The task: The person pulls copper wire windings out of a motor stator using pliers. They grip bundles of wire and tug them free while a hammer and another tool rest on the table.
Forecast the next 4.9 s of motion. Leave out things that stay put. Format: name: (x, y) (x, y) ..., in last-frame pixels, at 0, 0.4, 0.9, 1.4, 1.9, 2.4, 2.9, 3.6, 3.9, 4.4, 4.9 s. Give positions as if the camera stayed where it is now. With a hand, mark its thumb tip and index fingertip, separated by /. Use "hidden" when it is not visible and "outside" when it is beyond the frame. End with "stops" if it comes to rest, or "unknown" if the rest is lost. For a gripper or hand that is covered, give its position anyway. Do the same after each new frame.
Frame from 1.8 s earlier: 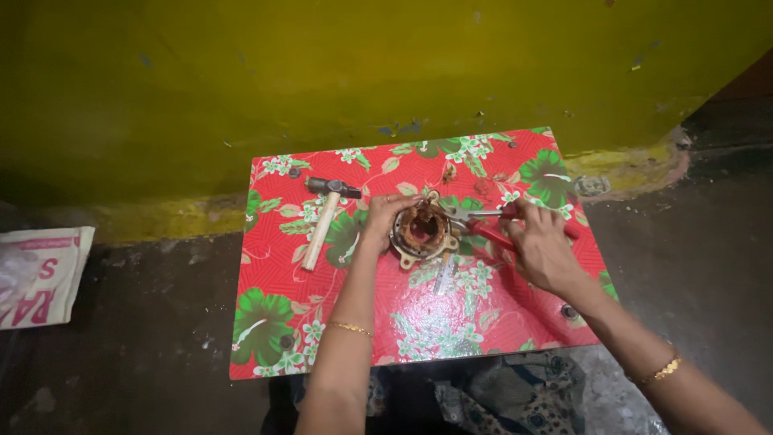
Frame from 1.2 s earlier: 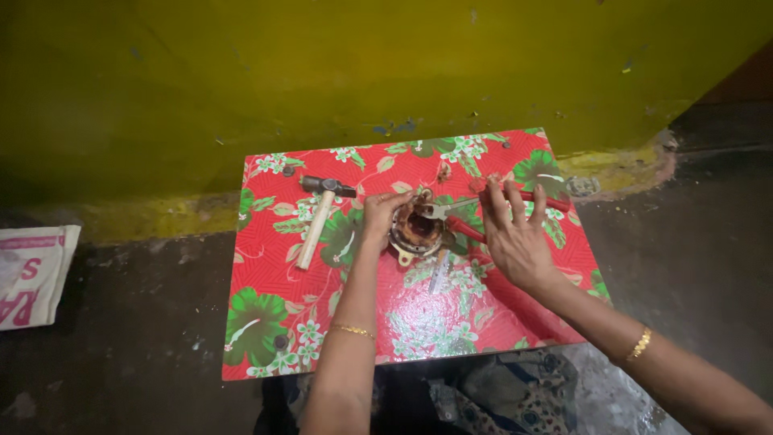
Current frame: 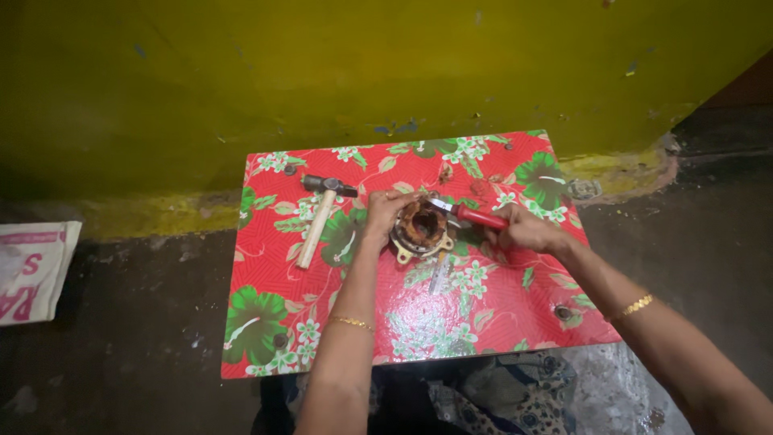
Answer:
left hand: (414, 197)/(415, 197) (414, 197)/(416, 199) (406, 194)/(410, 193) (404, 190)/(409, 193) (408, 192)/(413, 197) (406, 191)/(412, 194) (409, 190)/(413, 196) (410, 194)/(415, 195) (406, 195)/(410, 194) (391, 194)/(392, 192) (397, 198)/(399, 194)
right hand: (503, 248)/(497, 245) (502, 247)/(488, 237) (508, 229)/(501, 199) (491, 233)/(489, 202) (498, 217)/(486, 183) (495, 222)/(495, 203) (504, 216)/(493, 198) (505, 238)/(490, 242) (506, 252)/(487, 248) (500, 241)/(491, 214) (488, 250)/(483, 211)

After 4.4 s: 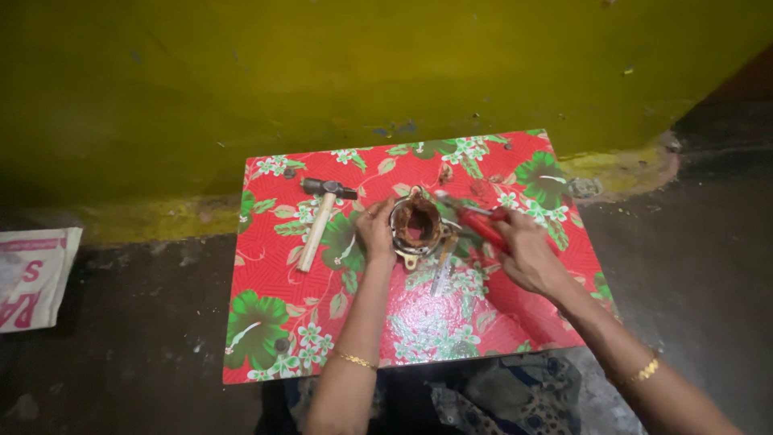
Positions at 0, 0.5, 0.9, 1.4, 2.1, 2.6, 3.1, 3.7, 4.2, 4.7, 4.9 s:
motor stator with copper windings: (415, 226) (418, 228) (418, 228) (421, 229) (428, 211) (421, 216) (418, 208) (421, 210) stops
red-handled pliers: (483, 221) (474, 223) (467, 225) (465, 229) (477, 232) (485, 240) (473, 245) (472, 252) (469, 250) (469, 241) (468, 243)
left hand: (389, 202)/(390, 199) (395, 206)/(396, 201) (394, 203)/(396, 205) (401, 207)/(402, 207) (401, 198)/(404, 190) (408, 210)/(405, 186) (408, 201)/(408, 184) (426, 188)/(420, 183) (411, 190)/(417, 187) (421, 191)/(424, 187) (422, 190)/(423, 185)
right hand: (499, 250)/(490, 222) (487, 258)/(482, 219) (486, 263)/(484, 219) (492, 257)/(479, 232) (483, 263)/(473, 255) (482, 256)/(470, 262) (472, 266)/(457, 267) (470, 273)/(460, 272) (465, 271)/(458, 264) (470, 259)/(469, 261) (464, 267)/(461, 257)

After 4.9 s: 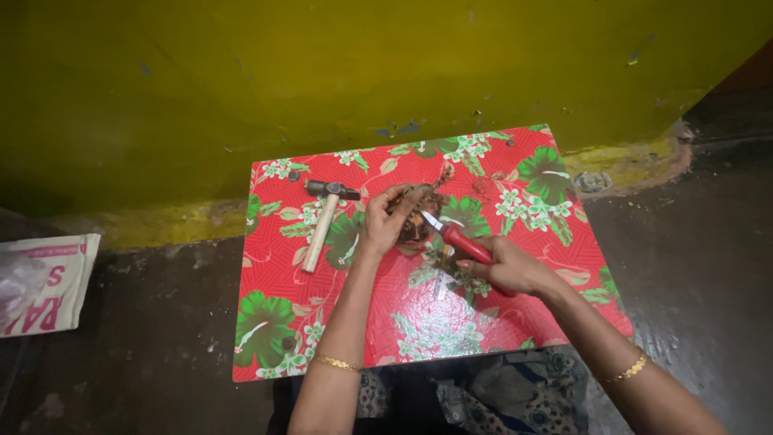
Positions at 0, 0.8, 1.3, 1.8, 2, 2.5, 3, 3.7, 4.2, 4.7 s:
red-handled pliers: (465, 245) (463, 244) (447, 245) (442, 259) (443, 259) (474, 254) (481, 245) (479, 239) (445, 256) (457, 265)
left hand: (416, 194)/(418, 187) (418, 192)/(417, 187) (398, 187)/(405, 191) (402, 192)/(404, 194) (399, 194)/(405, 198) (396, 204)/(401, 190) (411, 210)/(414, 194) (407, 201)/(412, 189) (383, 203)/(395, 195) (400, 214)/(402, 207)
right hand: (461, 269)/(459, 259) (486, 281)/(463, 278) (457, 276)/(450, 257) (452, 289)/(456, 261) (456, 290)/(459, 262) (494, 286)/(467, 283) (511, 273)/(490, 268) (503, 264)/(483, 262) (468, 283)/(466, 260) (476, 291)/(468, 268)

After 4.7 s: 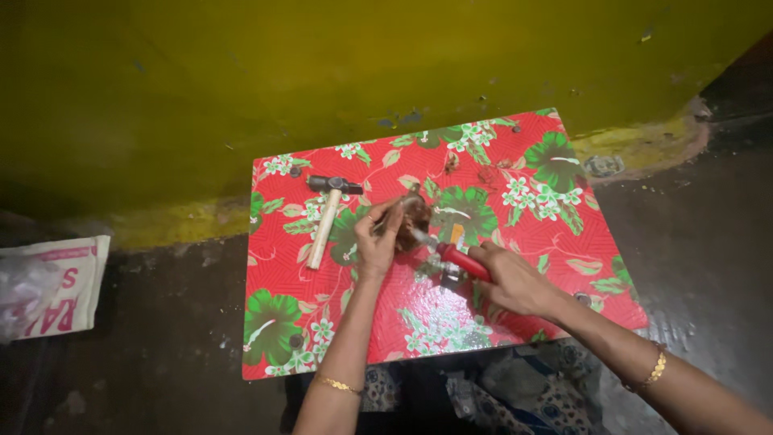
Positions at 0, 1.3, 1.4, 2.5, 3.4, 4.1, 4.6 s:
red-handled pliers: (460, 260) (468, 251) (468, 251) (454, 248) (461, 242) (506, 198) (480, 218)
right hand: (479, 286)/(471, 262) (484, 281)/(479, 277) (483, 282)/(479, 277) (458, 280)/(451, 251) (476, 264)/(472, 248) (475, 221)/(476, 201) (444, 222)/(444, 217)

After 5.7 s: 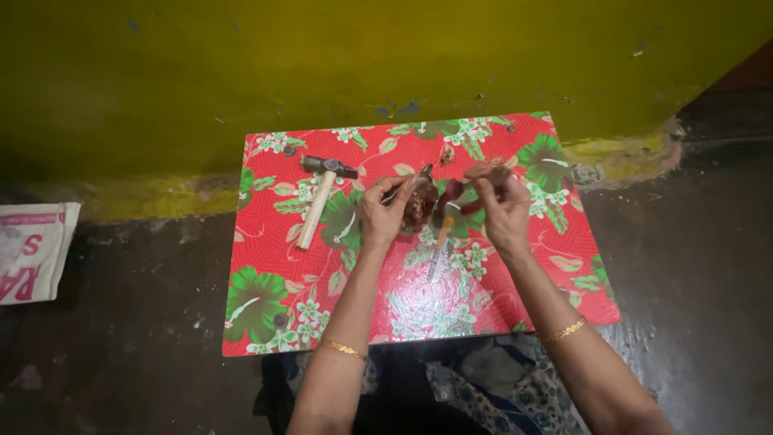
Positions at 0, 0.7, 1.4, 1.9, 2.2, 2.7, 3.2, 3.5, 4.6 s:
red-handled pliers: (476, 188) (481, 188) (470, 196) (485, 176) (483, 183) (492, 199) (487, 206) (487, 196) (479, 200)
left hand: (411, 184)/(408, 177) (408, 184)/(406, 178) (412, 189)/(411, 185) (404, 187)/(411, 185) (420, 195)/(419, 183) (421, 240)/(419, 198) (418, 236)/(418, 198) (416, 237)/(420, 198) (421, 231)/(420, 194)
right hand: (477, 178)/(469, 173) (481, 174)/(472, 168) (454, 197)/(459, 175) (465, 186)/(470, 172) (462, 196)/(469, 181) (500, 216)/(509, 189) (503, 223)/(499, 208) (504, 205)/(500, 181) (498, 215)/(502, 187)

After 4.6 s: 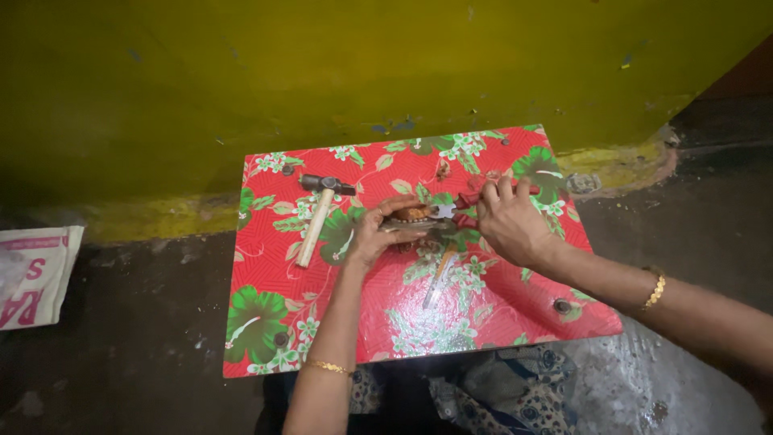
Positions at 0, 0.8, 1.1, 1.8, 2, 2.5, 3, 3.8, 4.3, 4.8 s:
motor stator with copper windings: (412, 222) (409, 225) (406, 224) (425, 234) (428, 230) (423, 234) (418, 226) stops
red-handled pliers: (473, 209) (465, 226) (466, 217) (437, 205) (474, 180) (483, 224) (468, 217) (467, 225) (477, 216) (484, 222)
left hand: (418, 240)/(416, 204) (414, 237)/(410, 199) (409, 240)/(409, 200) (431, 253)/(430, 220) (427, 252)/(394, 182) (410, 234)/(394, 178) (420, 240)/(403, 185) (428, 228)/(417, 191) (426, 224)/(422, 189) (424, 223)/(422, 190)
right hand: (493, 223)/(496, 196) (486, 246)/(479, 232) (489, 236)/(488, 217) (455, 216)/(456, 187) (499, 198)/(502, 168) (504, 241)/(510, 221) (487, 232)/(498, 218) (481, 245)/(486, 239) (503, 239)/(498, 226) (503, 246)/(509, 225)

